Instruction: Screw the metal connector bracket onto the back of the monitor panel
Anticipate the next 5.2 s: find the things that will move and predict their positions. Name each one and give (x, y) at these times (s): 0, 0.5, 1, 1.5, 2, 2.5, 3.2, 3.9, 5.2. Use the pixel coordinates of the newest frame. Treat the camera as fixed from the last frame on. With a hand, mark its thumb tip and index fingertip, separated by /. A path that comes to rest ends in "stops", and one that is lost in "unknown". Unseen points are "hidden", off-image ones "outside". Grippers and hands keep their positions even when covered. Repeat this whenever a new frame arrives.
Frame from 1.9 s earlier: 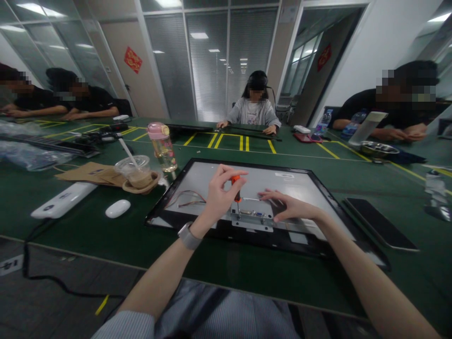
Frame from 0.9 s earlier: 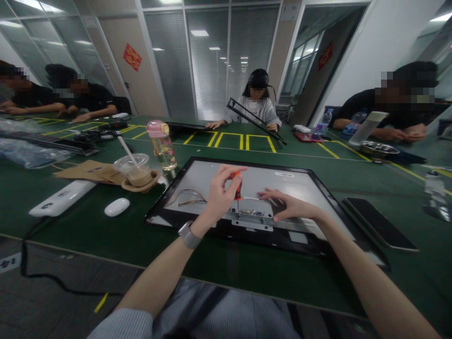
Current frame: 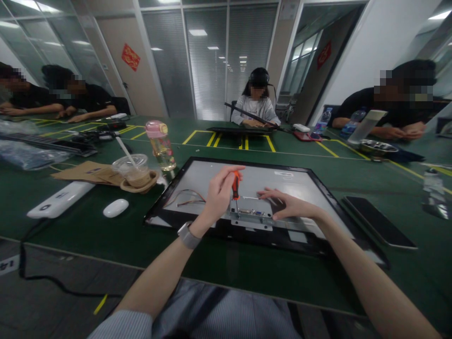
left hand: (235, 173)/(246, 171) (234, 173)/(244, 173) (239, 174)/(245, 177) (241, 175)/(245, 175) (243, 177)/(247, 175) (243, 177)/(249, 175) (242, 178)/(252, 172) (245, 179)/(250, 175) (246, 180)/(249, 172)

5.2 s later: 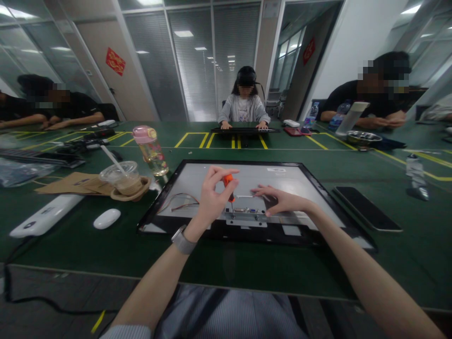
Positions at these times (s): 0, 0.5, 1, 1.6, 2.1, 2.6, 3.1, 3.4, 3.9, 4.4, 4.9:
orange and black screwdriver: (231, 194) (233, 195) (234, 193) (246, 198) (254, 201) (254, 201) (253, 199) (252, 196) (251, 200) stops
left hand: (236, 179)/(239, 171) (236, 180)/(241, 174) (237, 183)/(245, 170) (248, 192)/(247, 177) (260, 198)/(261, 183) (259, 197)/(260, 183) (252, 188)/(259, 183) (245, 185)/(256, 174) (246, 187)/(255, 182) stops

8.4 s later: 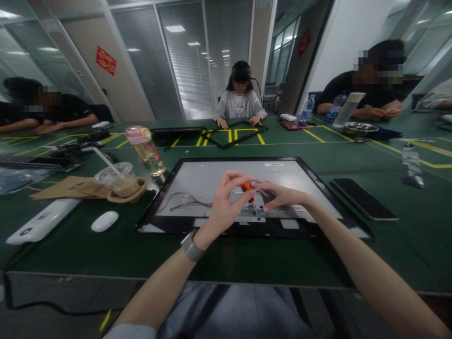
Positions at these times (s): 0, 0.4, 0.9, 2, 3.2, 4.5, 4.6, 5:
left hand: (251, 190)/(255, 180) (246, 186)/(253, 173) (240, 181)/(251, 171) (250, 188)/(249, 182) (246, 186)/(252, 177) (250, 188)/(254, 179) (248, 186)/(253, 178) (246, 185)/(252, 177)

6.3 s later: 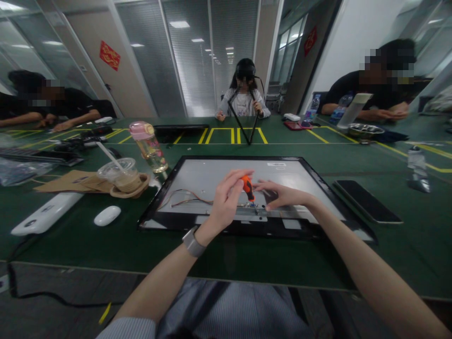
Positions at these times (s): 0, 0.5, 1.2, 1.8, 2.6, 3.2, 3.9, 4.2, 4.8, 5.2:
orange and black screwdriver: (250, 195) (251, 194) (252, 197) (251, 195) (248, 194) (250, 193) (252, 195) (248, 187) (228, 185) (231, 187)
left hand: (244, 181)/(255, 173) (246, 183)/(257, 172) (255, 188)/(257, 179) (247, 184)/(256, 175) (244, 180)/(253, 173) (244, 182)/(255, 170) (252, 187)/(257, 172) (239, 177)/(243, 157) (235, 175)/(226, 163) (239, 179)/(232, 167)

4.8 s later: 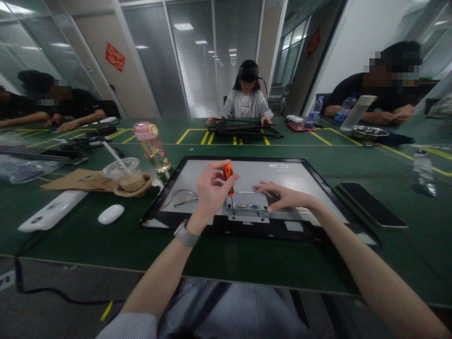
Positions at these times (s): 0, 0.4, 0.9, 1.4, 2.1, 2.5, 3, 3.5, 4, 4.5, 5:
left hand: (238, 176)/(229, 163) (242, 179)/(235, 168) (239, 180)/(237, 171) (228, 168)/(236, 170) (235, 170)/(239, 174) (236, 170)/(238, 174) (233, 169)/(236, 173) (233, 170)/(236, 171) (234, 172)/(241, 166) stops

